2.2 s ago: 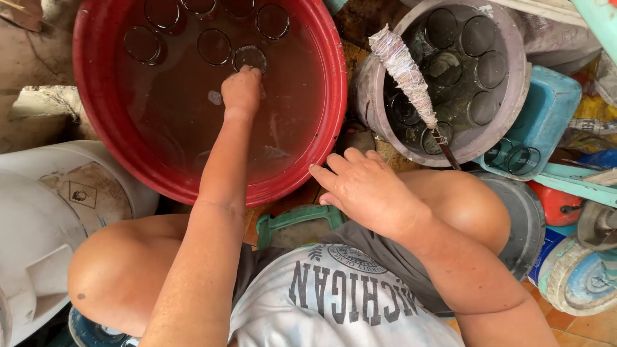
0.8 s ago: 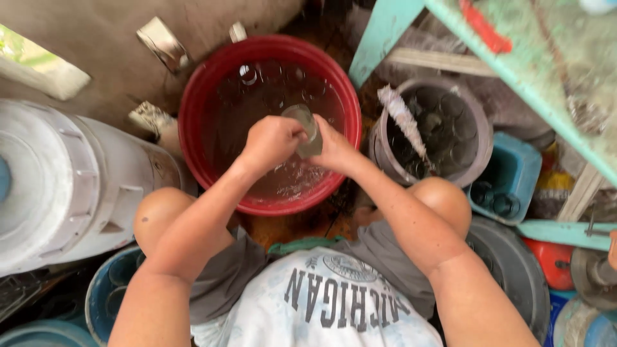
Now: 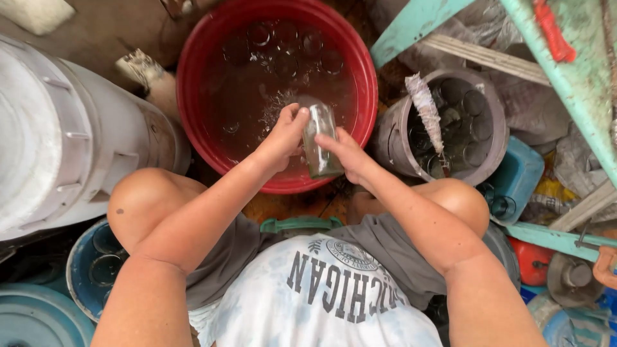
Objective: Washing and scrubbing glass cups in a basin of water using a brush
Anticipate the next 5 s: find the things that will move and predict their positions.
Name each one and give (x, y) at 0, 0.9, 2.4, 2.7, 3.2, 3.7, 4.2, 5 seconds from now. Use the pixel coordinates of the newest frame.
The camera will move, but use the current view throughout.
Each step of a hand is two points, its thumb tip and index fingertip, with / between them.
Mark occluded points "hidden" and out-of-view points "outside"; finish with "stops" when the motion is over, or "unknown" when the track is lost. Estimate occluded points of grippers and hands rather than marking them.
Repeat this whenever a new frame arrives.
clear drinking glass: (321, 141) (302, 118) (286, 78) (298, 88) (310, 106) (313, 111) (315, 115) (311, 106)
left hand: (310, 107)/(298, 106) (298, 87)/(301, 101) (260, 50)/(293, 59) (274, 59)/(300, 64) (298, 75)/(309, 77) (298, 79)/(312, 82) (301, 85)/(311, 86) (290, 78)/(309, 83)
right hand: (313, 135)/(319, 133) (401, 84)/(402, 74) (355, 104)/(348, 82) (329, 136)/(312, 128) (355, 97)/(341, 83) (347, 106)/(332, 102) (347, 112)/(330, 107) (335, 140)/(315, 138)

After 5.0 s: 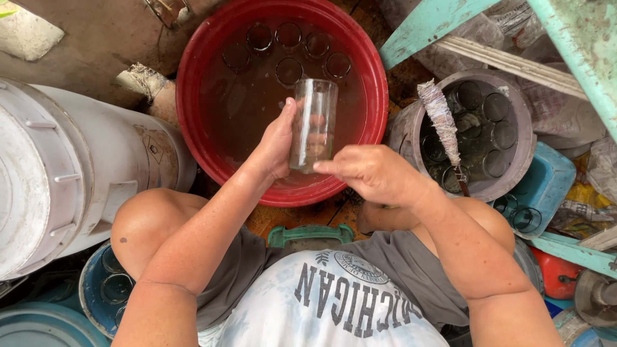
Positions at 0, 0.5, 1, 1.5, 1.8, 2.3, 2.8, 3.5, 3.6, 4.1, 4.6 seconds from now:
clear drinking glass: (313, 125) (316, 122) (318, 124) (310, 113) (308, 109) (320, 118) stops
left hand: (288, 98)/(311, 99) (299, 102)/(320, 104) (298, 104)/(321, 100) (290, 93)/(308, 94) (286, 92)/(310, 90) (302, 103)/(323, 96) (306, 103)/(320, 94) (307, 102)/(321, 100) (308, 101)/(323, 105) (309, 106)/(319, 93) (314, 105)/(321, 94)
right hand: (337, 168)/(315, 168) (355, 131)/(339, 125) (368, 115)/(355, 99) (342, 159)/(321, 156) (351, 148)/(329, 144) (353, 126)/(340, 113) (363, 121)/(346, 106) (371, 114)/(361, 96) (359, 127)/(343, 113) (364, 122)/(347, 107) (367, 116)/(354, 99)

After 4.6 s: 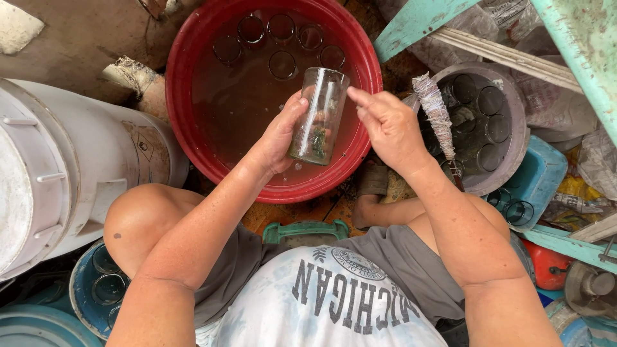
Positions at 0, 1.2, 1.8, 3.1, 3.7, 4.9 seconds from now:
left hand: (307, 100)/(315, 88) (301, 98)/(309, 84) (295, 91)/(304, 78) (304, 96)/(312, 85) (309, 98)/(315, 84) (308, 100)/(316, 93)
right hand: (362, 111)/(348, 93) (362, 116)/(348, 101) (361, 125)/(341, 115) (347, 146)/(324, 138) (350, 142)/(328, 135) (367, 112)/(352, 97)

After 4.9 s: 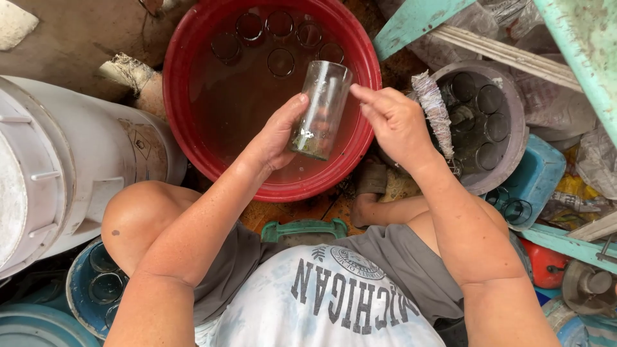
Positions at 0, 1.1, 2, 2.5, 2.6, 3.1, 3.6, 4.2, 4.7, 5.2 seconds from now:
clear drinking glass: (320, 110) (320, 108) (322, 111) (323, 109) (323, 110) (315, 98) stops
left hand: (308, 97)/(315, 90) (307, 94)/(315, 83) (311, 97)/(317, 85) (313, 98)/(317, 83) (313, 98)/(317, 84) (299, 87)/(304, 76) (298, 86)/(304, 74) (295, 86)/(305, 71) (297, 89)/(311, 79) (301, 87)/(304, 72)
right hand: (367, 109)/(352, 93) (360, 118)/(342, 101) (363, 115)/(343, 100) (367, 108)/(351, 90) (360, 117)/(340, 102) (349, 139)/(327, 132) (348, 139)/(327, 132) (355, 126)/(335, 114) (353, 129)/(332, 119) (349, 132)/(327, 124)

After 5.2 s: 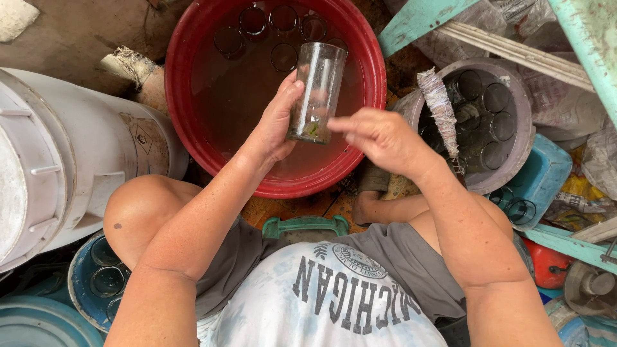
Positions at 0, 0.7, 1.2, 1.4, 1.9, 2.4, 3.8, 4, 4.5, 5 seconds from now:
clear drinking glass: (316, 93) (316, 93) (316, 95) (318, 94) (319, 95) (325, 102) stops
left hand: (302, 85)/(306, 70) (304, 83)/(311, 77) (305, 86)/(311, 77) (307, 86)/(310, 75) (307, 86)/(310, 75) (311, 96)/(317, 80) (310, 92)/(318, 81) stops
right hand: (351, 131)/(329, 123) (351, 132)/(330, 124) (356, 121)/(335, 111) (354, 122)/(334, 113) (348, 131)/(327, 122) (366, 104)/(352, 86) (356, 130)/(332, 120) (365, 115)/(346, 103) (358, 126)/(337, 119) (362, 113)/(347, 96)

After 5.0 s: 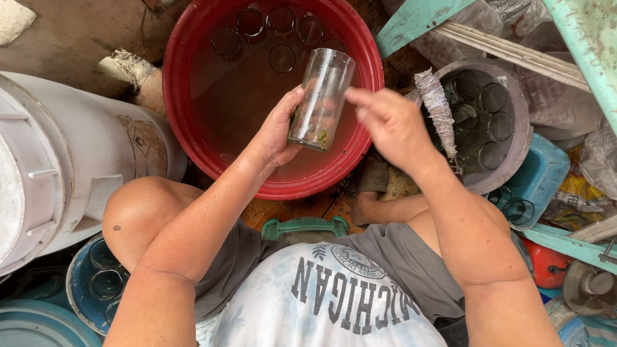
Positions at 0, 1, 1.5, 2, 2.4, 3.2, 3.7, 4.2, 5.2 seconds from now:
left hand: (306, 89)/(320, 81) (308, 96)/(317, 80) (313, 96)/(319, 79) (306, 92)/(311, 76) (303, 92)/(319, 78) (309, 92)/(318, 77) (314, 96)/(316, 70) (311, 97)/(321, 74) (306, 96)/(320, 76)
right hand: (361, 112)/(346, 95) (371, 103)/(355, 83) (368, 103)/(355, 86) (362, 115)/(344, 101) (356, 119)/(333, 110) (355, 122)/(329, 113) (363, 113)/(341, 96) (375, 99)/(362, 79) (367, 111)/(351, 93)

